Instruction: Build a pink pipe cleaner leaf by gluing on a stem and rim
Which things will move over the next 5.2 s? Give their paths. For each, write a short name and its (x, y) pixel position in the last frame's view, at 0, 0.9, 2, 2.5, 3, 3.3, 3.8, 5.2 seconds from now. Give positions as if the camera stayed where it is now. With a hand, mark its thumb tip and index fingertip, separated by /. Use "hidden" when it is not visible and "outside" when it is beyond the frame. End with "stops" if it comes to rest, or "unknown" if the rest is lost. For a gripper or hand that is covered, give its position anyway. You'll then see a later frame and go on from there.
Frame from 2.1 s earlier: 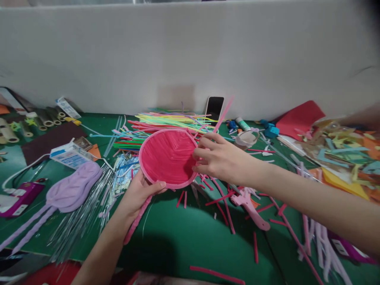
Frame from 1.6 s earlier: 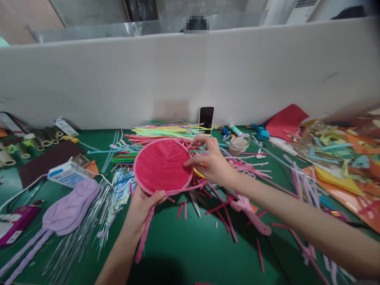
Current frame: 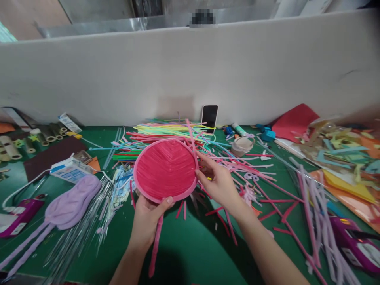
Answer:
pink pipe cleaner leaf with stem: (166, 169) (179, 191) (172, 190) (181, 195) (192, 206) stops
long light pink pipe cleaner: (197, 165) (213, 188) (214, 206) stops
pink hot glue gun: (251, 202) (251, 202) (252, 216) (297, 202) (235, 211) (199, 216) (197, 217) (205, 226)
left hand: (173, 196)/(160, 182) (169, 223)/(164, 194) (162, 227)/(160, 229) (167, 226)/(165, 231) (164, 225)/(163, 222) stops
right hand: (196, 172)/(193, 150) (210, 193)/(210, 173) (239, 221)/(245, 213) (292, 214)/(297, 206) unknown

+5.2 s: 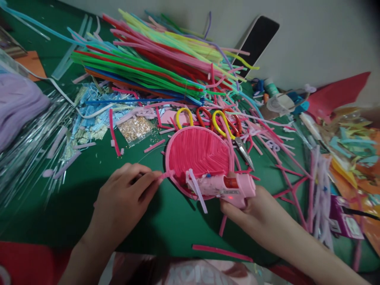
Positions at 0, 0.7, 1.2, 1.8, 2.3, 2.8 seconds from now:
pink hot glue gun: (226, 188) (234, 196) (241, 199) (249, 204) (235, 200) (233, 199)
right hand: (225, 200)/(234, 209) (231, 208)/(238, 219) (234, 210)/(240, 221) (230, 210)/(228, 211) (226, 208)/(230, 209) (226, 206)/(233, 209)

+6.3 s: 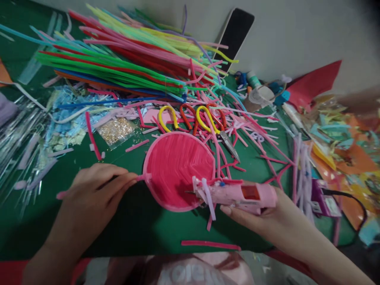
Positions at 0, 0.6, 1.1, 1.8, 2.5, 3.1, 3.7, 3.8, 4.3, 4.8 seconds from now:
pink pipe cleaner leaf with stem: (179, 171) (187, 167) stops
pink hot glue gun: (240, 196) (213, 178) (200, 176) (207, 184) (213, 191) (217, 196) (223, 198) (223, 198) (231, 200) (233, 192)
left hand: (129, 182)/(139, 181) (154, 142)/(160, 144) stops
right hand: (224, 205)/(227, 209) (211, 194)/(212, 202) (203, 192)/(209, 197) (209, 199)/(217, 203) (215, 206)/(219, 212) (219, 210)/(224, 216) (224, 215)/(229, 219) (225, 215)/(230, 219) (230, 216)/(233, 223) (219, 206)/(214, 206)

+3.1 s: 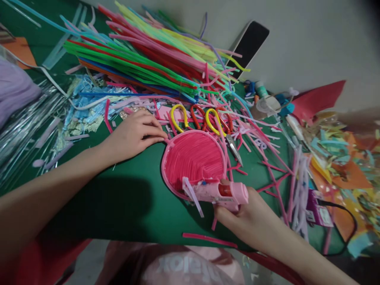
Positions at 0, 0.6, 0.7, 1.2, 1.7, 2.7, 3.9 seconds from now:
pink pipe cleaner leaf with stem: (194, 165) (193, 165) (194, 165) (194, 165) (194, 165) (185, 162) (185, 162)
pink hot glue gun: (220, 194) (225, 197) (226, 197) (233, 200) (237, 191) (219, 191) (228, 195)
left hand: (166, 139)/(169, 139) (166, 138)/(169, 140) (166, 139)/(170, 141) (166, 138)/(169, 140) (166, 139)/(169, 140) (158, 133)/(162, 138) (158, 132)/(162, 135)
right hand: (221, 208)/(226, 213) (225, 212)/(230, 216) (226, 213)/(231, 217) (231, 214)/(234, 220) (222, 203)/(217, 203) (216, 202)/(224, 202) (227, 203)/(233, 207)

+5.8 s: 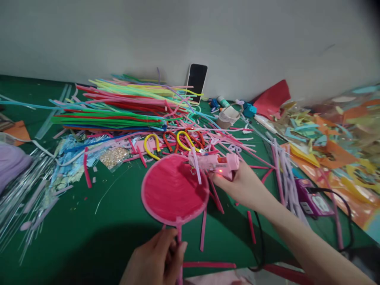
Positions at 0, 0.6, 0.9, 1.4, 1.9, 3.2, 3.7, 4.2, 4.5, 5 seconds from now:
pink pipe cleaner leaf with stem: (175, 189) (187, 187) (187, 187) (187, 187) (187, 187) (164, 176) (161, 169) (173, 174) (169, 174) (169, 173)
long light pink pipe cleaner: (205, 207) (205, 207) (205, 207) (205, 207) (205, 207) (205, 207) (180, 210) (195, 206) (184, 204) (189, 201)
pink hot glue gun: (217, 164) (227, 153) (224, 152) (224, 153) (229, 157) (239, 182) (243, 194) stops
left hand: (177, 243)/(182, 240) (174, 211)/(181, 198) (176, 214)/(183, 199) (178, 212)/(185, 199) (178, 212)/(185, 198) (106, 210)/(120, 205) (107, 185)/(110, 183) (125, 183)/(126, 186) (130, 184)/(134, 181) (137, 190)/(147, 183)
right hand: (212, 174)/(217, 178) (225, 165)/(239, 169) (224, 164)/(236, 167) (225, 164)/(237, 167) (231, 169)/(245, 171) (248, 191)/(247, 190) (168, 227)/(168, 228) (180, 188)/(179, 194) (172, 202)/(172, 207) (170, 204)/(169, 205)

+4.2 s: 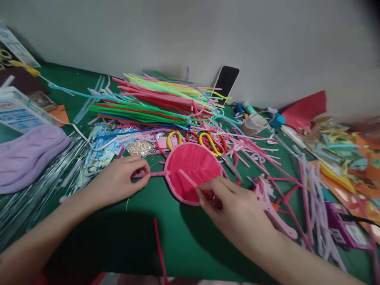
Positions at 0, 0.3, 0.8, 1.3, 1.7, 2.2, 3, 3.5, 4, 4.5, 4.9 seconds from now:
long light pink pipe cleaner: (223, 209) (208, 205) (213, 203) (214, 200) (215, 199) (216, 200) (215, 199) (217, 200) (224, 196) (214, 196) (213, 197)
left hand: (148, 175)/(147, 177) (153, 176)/(156, 174) (159, 183)/(168, 178) (159, 187)/(170, 178) (161, 191)/(171, 183) (156, 178)/(161, 167) (161, 188)/(170, 177) (165, 208)/(181, 188) (161, 180)/(162, 169) (151, 172)/(157, 171) (156, 195)/(167, 196)
right hand: (205, 188)/(203, 194) (194, 200)/(192, 206) (191, 202)/(188, 203) (189, 201)/(188, 203) (189, 201)/(187, 202) (188, 201)/(187, 201) (189, 200)/(189, 202) (197, 206)/(186, 199) (201, 201)/(195, 202) (188, 207)/(182, 204) (186, 207)/(181, 204)

